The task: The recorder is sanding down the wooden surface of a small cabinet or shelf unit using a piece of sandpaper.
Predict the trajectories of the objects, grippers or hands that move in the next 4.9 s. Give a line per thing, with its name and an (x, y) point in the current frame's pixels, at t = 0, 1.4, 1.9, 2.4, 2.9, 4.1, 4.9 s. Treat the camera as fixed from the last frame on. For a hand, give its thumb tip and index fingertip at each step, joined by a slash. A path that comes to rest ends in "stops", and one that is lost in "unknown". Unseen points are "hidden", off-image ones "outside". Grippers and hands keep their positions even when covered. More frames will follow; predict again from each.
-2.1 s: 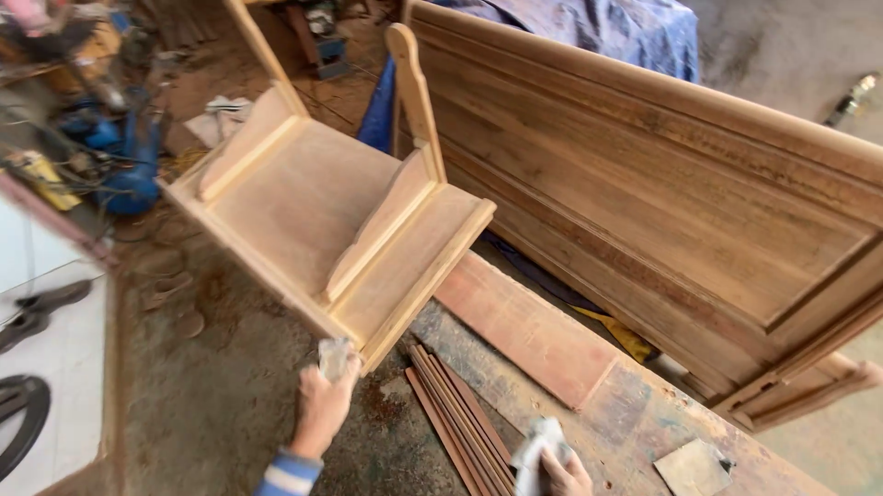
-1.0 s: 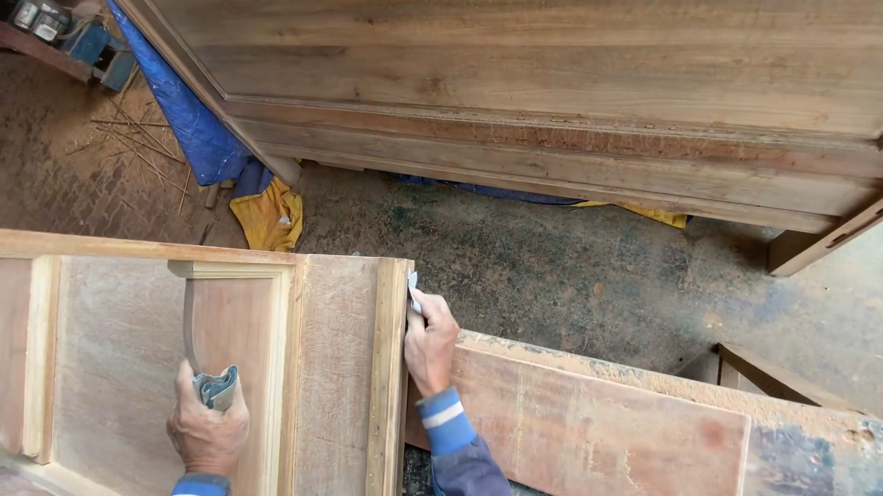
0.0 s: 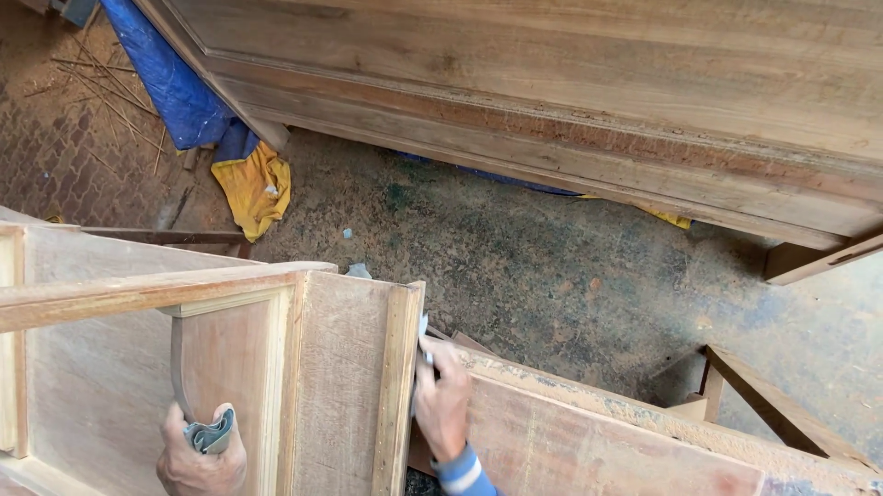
wooden shelf unit: (179, 386) (188, 385) (184, 385) (182, 390) (181, 389) (189, 369) (188, 360)
light gray folded sandpaper: (421, 351) (420, 353) (432, 350) (401, 298) (433, 291) (420, 413) (428, 322)
blue-green wad of sandpaper: (210, 433) (218, 431) (223, 417) (226, 417) (217, 419) (224, 396) (224, 388)
left hand: (228, 412)/(188, 410) (234, 411)/(195, 408) (237, 400)/(195, 391) (240, 399)/(200, 388) (233, 403)/(194, 393) (240, 379)/(199, 370) (242, 372)/(198, 366)
right hand: (423, 357)/(419, 336) (422, 340)/(414, 324) (428, 350)/(421, 345) (413, 333)/(403, 320) (431, 287)/(426, 283) (426, 407)/(412, 402) (436, 343)/(422, 329)

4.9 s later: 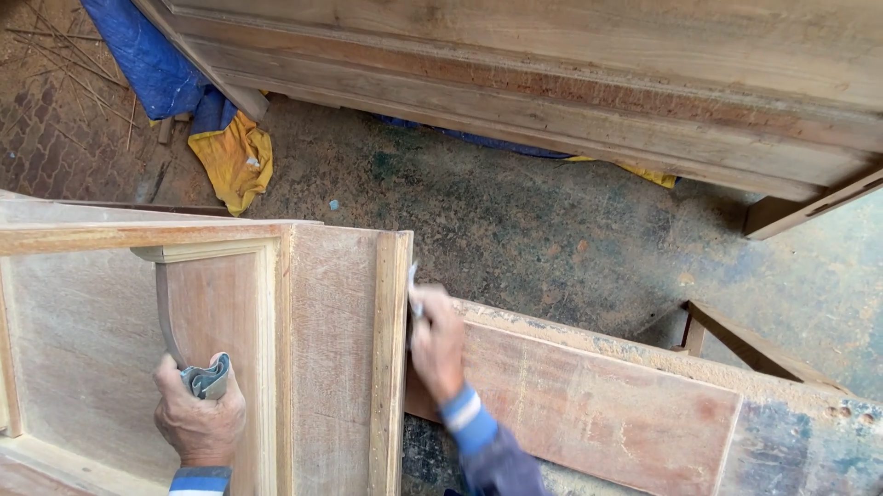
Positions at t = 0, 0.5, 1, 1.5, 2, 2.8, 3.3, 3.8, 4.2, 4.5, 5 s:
wooden shelf unit: (166, 351) (163, 353) (162, 346) (164, 352) (160, 347) (162, 354) (185, 358) (205, 352) (212, 346) (212, 345) (200, 349)
light gray folded sandpaper: (413, 296) (411, 277) (409, 267) (409, 287) (407, 294) (408, 290) (417, 315) (402, 443) (404, 456) (409, 384) (407, 340)
blue-green wad of sandpaper: (207, 378) (204, 379) (201, 371) (205, 382) (202, 378) (192, 376) (198, 364) (191, 346) (193, 340) (191, 339) (186, 350)
left hand: (224, 360)/(177, 356) (222, 362)/(174, 358) (221, 356)/(174, 354) (221, 367)/(172, 360) (218, 362)/(172, 359) (213, 359)/(164, 357) (221, 351)/(173, 345) (216, 339)/(172, 333) (216, 336)/(173, 331) (216, 336)/(171, 331) (211, 345)/(163, 342)
right hand: (422, 315)/(407, 303) (411, 288)/(401, 292) (410, 288)/(402, 288) (407, 295)/(398, 290) (406, 301)/(397, 300) (410, 316)/(404, 311) (420, 342)/(409, 340) (406, 454)/(398, 445) (407, 476)/(398, 469) (415, 416)/(403, 408) (412, 376)/(405, 357)

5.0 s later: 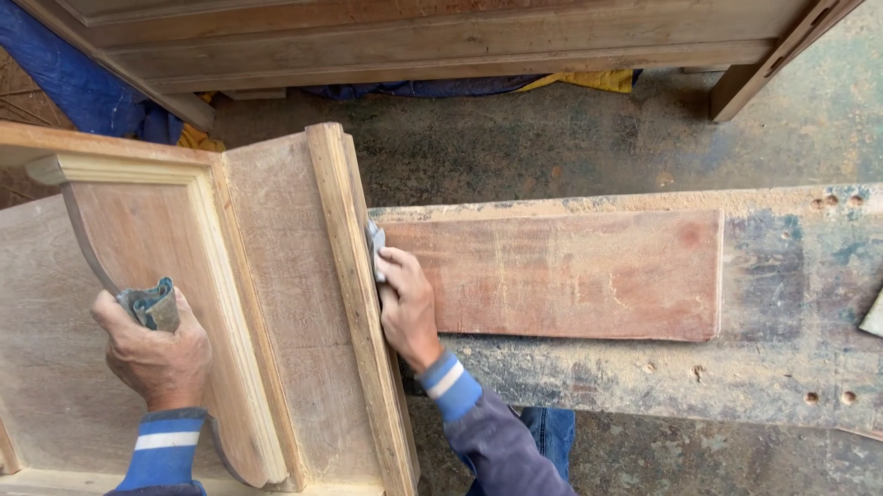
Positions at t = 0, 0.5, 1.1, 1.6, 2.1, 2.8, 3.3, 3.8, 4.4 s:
wooden shelf unit: (166, 303) (162, 358) (165, 357) (164, 357) (168, 352) (160, 341) (162, 324) (164, 327) (175, 324)
light gray folded sandpaper: (375, 251) (367, 225) (371, 240) (363, 211) (355, 183) (370, 272) (381, 280) (373, 260) (397, 345)
blue-green wad of sandpaper: (150, 306) (181, 385) (178, 393) (177, 387) (175, 384) (177, 375) (176, 352) (175, 344) (164, 322)
left hand: (177, 299)/(123, 298) (205, 364)/(153, 376) (203, 370)/(156, 385) (203, 368)/(155, 381) (200, 364)/(153, 376) (199, 355)/(153, 369) (201, 337)/(147, 344) (198, 331)/(147, 334) (189, 313)/(137, 312)
right hand: (390, 287)/(376, 268) (383, 268)/(369, 237) (390, 276)/(368, 244) (386, 254)/(364, 218) (378, 225)/(357, 195) (383, 291)/(361, 260) (391, 307)/(374, 283) (388, 295)/(368, 272) (405, 367)/(390, 348)

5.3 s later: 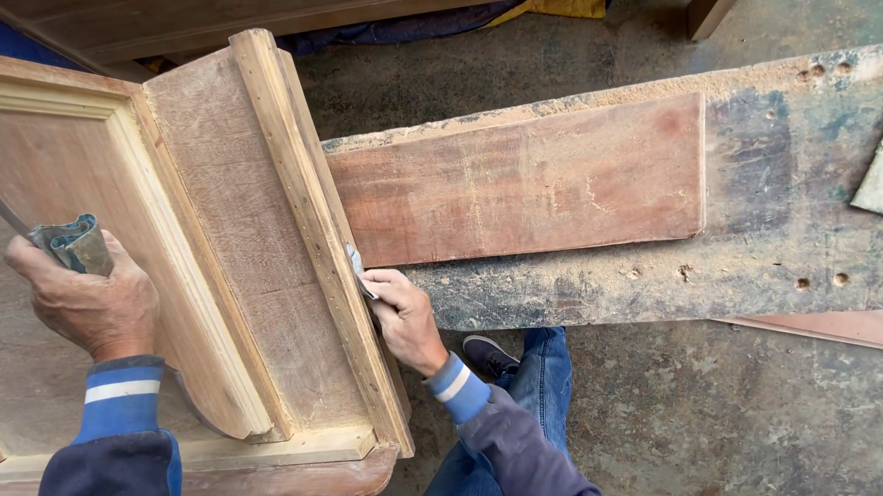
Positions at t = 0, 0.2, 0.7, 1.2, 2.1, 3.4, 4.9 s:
wooden shelf unit: (138, 262) (148, 246) (148, 231) (130, 223) (112, 365) (130, 415) (131, 392)
light gray folded sandpaper: (359, 271) (396, 359) (387, 304) (394, 334) (346, 304) (392, 327) (320, 230)
blue-green wad of sandpaper: (73, 245) (73, 228) (62, 210) (37, 203) (105, 387) (166, 428) (154, 434)
left hand: (105, 251)/(57, 242) (103, 244)/(58, 231) (95, 229)/(75, 232) (72, 215)/(51, 217) (140, 370)/(86, 390) (188, 407)/(131, 424) (181, 408)/(131, 433)
right hand: (378, 308)/(361, 288) (407, 378)/(390, 358) (411, 338)/(388, 311) (409, 360)/(389, 334) (376, 333)/(351, 314) (400, 322)/(389, 310) (326, 245)/(319, 236)

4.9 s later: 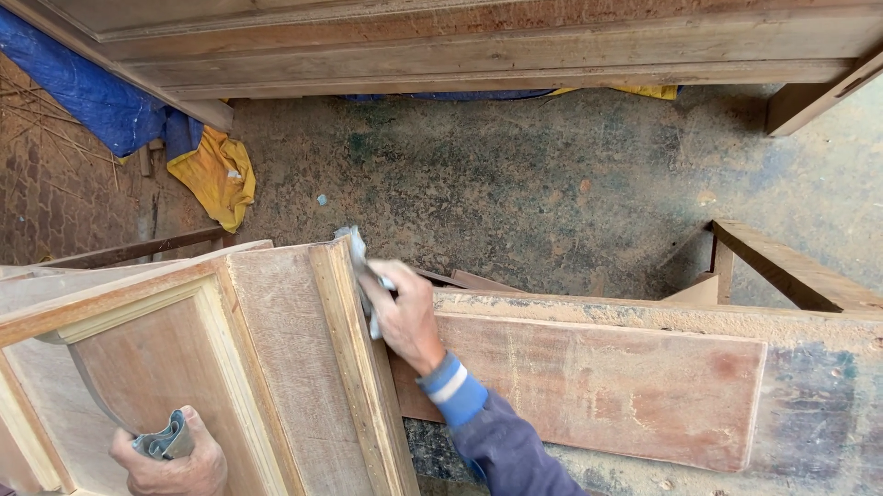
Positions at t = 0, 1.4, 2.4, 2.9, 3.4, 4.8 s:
light gray folded sandpaper: (364, 276) (374, 315) (386, 422) (378, 344) (366, 319) (380, 387)
blue-green wad of sandpaper: (164, 438) (167, 421) (169, 419) (171, 412) (156, 411) (177, 427)
left hand: (193, 416)/(144, 434) (194, 401)/(135, 409) (194, 397)/(138, 406) (196, 396)/(138, 404) (184, 393)/(128, 401) (196, 404)/(151, 419)
right hand: (367, 290)/(362, 280) (381, 317)/(369, 306) (389, 417)/(380, 406) (384, 356)/(373, 350) (375, 339)/(365, 335) (380, 379)/(370, 371)

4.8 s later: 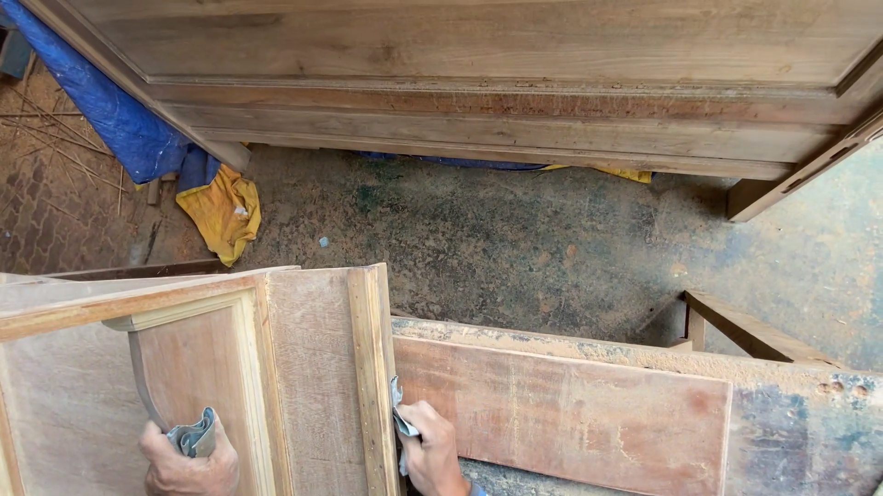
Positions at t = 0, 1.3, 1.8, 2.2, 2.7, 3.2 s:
wooden shelf unit: (166, 397) (159, 406) (153, 406) (152, 404) (157, 412) (203, 360)
light gray folded sandpaper: (402, 419) (396, 281) (387, 281) (382, 279) (391, 359) outside
blue-green wad of sandpaper: (193, 435) (189, 448) (181, 446) (182, 439) (172, 437) (193, 367)
left hand: (214, 414)/(171, 425) (212, 426)/(162, 434) (207, 425)/(161, 437) (205, 419)/(155, 430) (198, 419)/(144, 426) (214, 365)/(167, 355)
right hand: (402, 410)/(394, 401) (406, 303)/(394, 283) (403, 313)/(386, 284) (394, 302)/(378, 287) (392, 355)/(387, 361) (411, 488)/(403, 482)

